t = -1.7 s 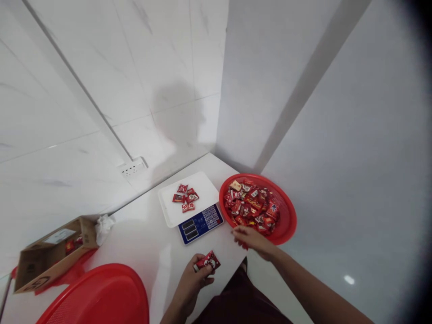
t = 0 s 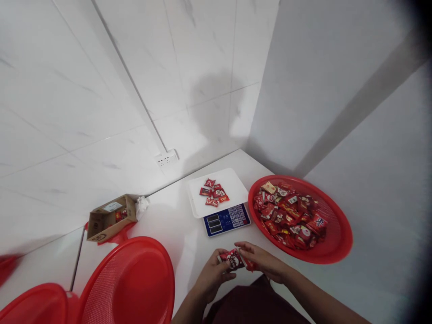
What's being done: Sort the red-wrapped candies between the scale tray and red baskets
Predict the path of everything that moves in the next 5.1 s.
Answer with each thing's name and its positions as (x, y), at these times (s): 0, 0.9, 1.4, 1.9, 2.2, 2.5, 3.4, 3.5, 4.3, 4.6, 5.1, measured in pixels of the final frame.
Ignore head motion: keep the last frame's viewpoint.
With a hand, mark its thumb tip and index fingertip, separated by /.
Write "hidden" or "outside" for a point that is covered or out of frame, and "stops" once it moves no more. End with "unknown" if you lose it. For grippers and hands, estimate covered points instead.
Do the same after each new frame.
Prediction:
red plastic basket: (130, 286) (135, 283) (154, 239) (165, 223) stops
red and white patterned candy: (212, 202) (212, 202) (212, 202) (211, 202) (211, 201) (198, 207) (164, 223) stops
left hand: (232, 260)/(230, 255) (176, 257)/(160, 248) (191, 241)/(185, 225) (214, 205)/(218, 203) (211, 205)/(213, 200) (189, 204)/(190, 195) (191, 199)/(194, 188) (200, 195)/(206, 183) (202, 204)/(195, 193) (226, 203)/(223, 184) (214, 191)/(215, 189)
right hand: (239, 249)/(234, 245) (276, 220)/(278, 211) (266, 236)/(263, 223) (267, 236)/(262, 223) (267, 236)/(262, 224) (267, 236)/(263, 224) (268, 237)/(262, 226) (268, 237)/(262, 225) (269, 239)/(262, 226) stops

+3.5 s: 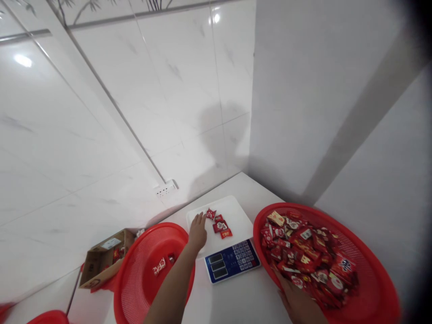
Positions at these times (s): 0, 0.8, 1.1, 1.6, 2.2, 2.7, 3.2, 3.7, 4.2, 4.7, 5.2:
bunch of small red candies: (222, 227) (222, 227) (223, 227) (213, 223) (193, 255) (171, 290) stops
large red and gold packet: hidden hidden hidden hidden hidden hidden (302, 251) (253, 274) (262, 293) (216, 235) (210, 230)
left hand: (199, 231)/(205, 215) (202, 243)/(194, 228) (229, 240)/(225, 217) (215, 225)/(215, 222) (173, 262)/(166, 253) (215, 262)/(209, 248) (237, 286)/(235, 270) (254, 278)/(252, 268) (261, 297)/(257, 284) (219, 245)/(215, 240) (245, 293)/(241, 283)
right hand: (282, 288)/(274, 270) (283, 291)/(274, 271) (285, 292)/(274, 272) (286, 292)/(274, 272) (283, 279)/(277, 266) (298, 274)/(286, 260) (315, 256)/(307, 240) (275, 296)/(258, 277) (271, 286)/(271, 290) (300, 272)/(292, 264) (324, 263)/(334, 249)

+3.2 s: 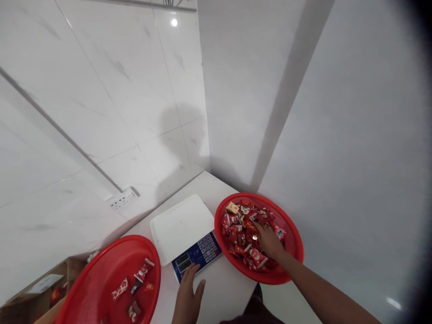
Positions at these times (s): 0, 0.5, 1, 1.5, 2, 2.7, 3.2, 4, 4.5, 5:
large red and gold packet: (252, 231) (215, 264) (222, 278) (181, 237) (175, 234) stops
left hand: (200, 280)/(199, 266) (212, 267)/(212, 259) (218, 283)/(217, 272) (181, 246)/(179, 242) (206, 285)/(204, 276) (210, 281)/(209, 276) (210, 281)/(209, 278) (211, 283)/(210, 279) (211, 283)/(211, 279) (215, 280)/(215, 276)
right hand: (259, 233)/(254, 221) (230, 277)/(216, 265) (226, 270)/(227, 273) (249, 249)/(244, 244) (266, 237)/(272, 224) unknown

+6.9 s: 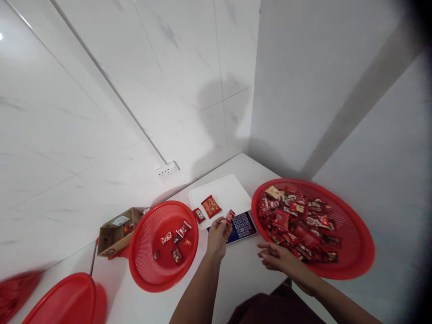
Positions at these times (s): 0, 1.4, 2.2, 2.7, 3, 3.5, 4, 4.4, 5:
long red candy packet: hidden hidden (311, 227) (267, 239) (259, 252) (229, 217) (220, 202) stops
left hand: (227, 221)/(224, 221) (220, 263)/(219, 259) (226, 256)/(226, 255) (266, 255)/(265, 249) (254, 251)/(258, 250) (225, 215)/(226, 218) (210, 217)/(212, 218) (209, 217)/(206, 218) (229, 270)/(230, 276)
right hand: (261, 254)/(257, 247) (287, 248)/(287, 222) (305, 220)/(310, 220) (263, 245)/(261, 239) (258, 262)/(252, 252) (260, 258)/(255, 240) (266, 262)/(259, 247) (261, 259)/(255, 245) (296, 246)/(303, 233)

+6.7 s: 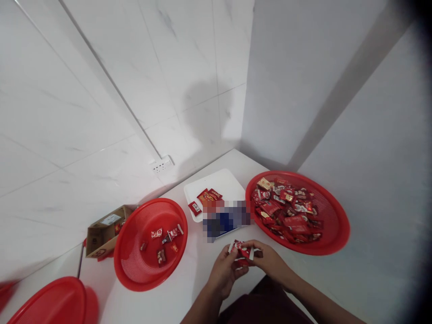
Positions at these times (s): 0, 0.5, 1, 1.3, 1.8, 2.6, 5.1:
red candy packet with white ends: (242, 251) (246, 248) (266, 224) (282, 225) (283, 226) (256, 242) hidden
left hand: (238, 246)/(240, 246) (245, 250)/(245, 245) (231, 226)/(225, 215) (206, 211)/(198, 203) (208, 207)/(198, 198) (257, 252)/(252, 247) unknown
right hand: (243, 256)/(239, 248) (247, 251)/(240, 245) (265, 231)/(261, 221) (281, 227)/(279, 221) (280, 228)/(278, 222) (257, 248)/(248, 239) (277, 229)/(277, 221)

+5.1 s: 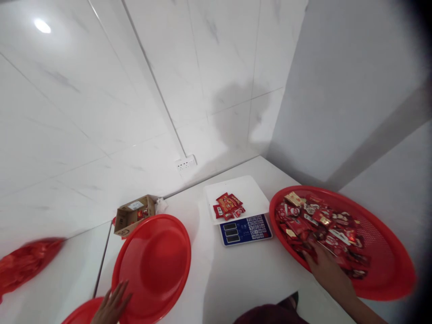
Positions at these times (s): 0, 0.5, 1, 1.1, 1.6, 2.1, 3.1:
red plastic basket: hidden (168, 264) (171, 238) (172, 233) stops
red candy with white label: (218, 212) (218, 212) (218, 212) (218, 212) (217, 206) (215, 206) (168, 249)

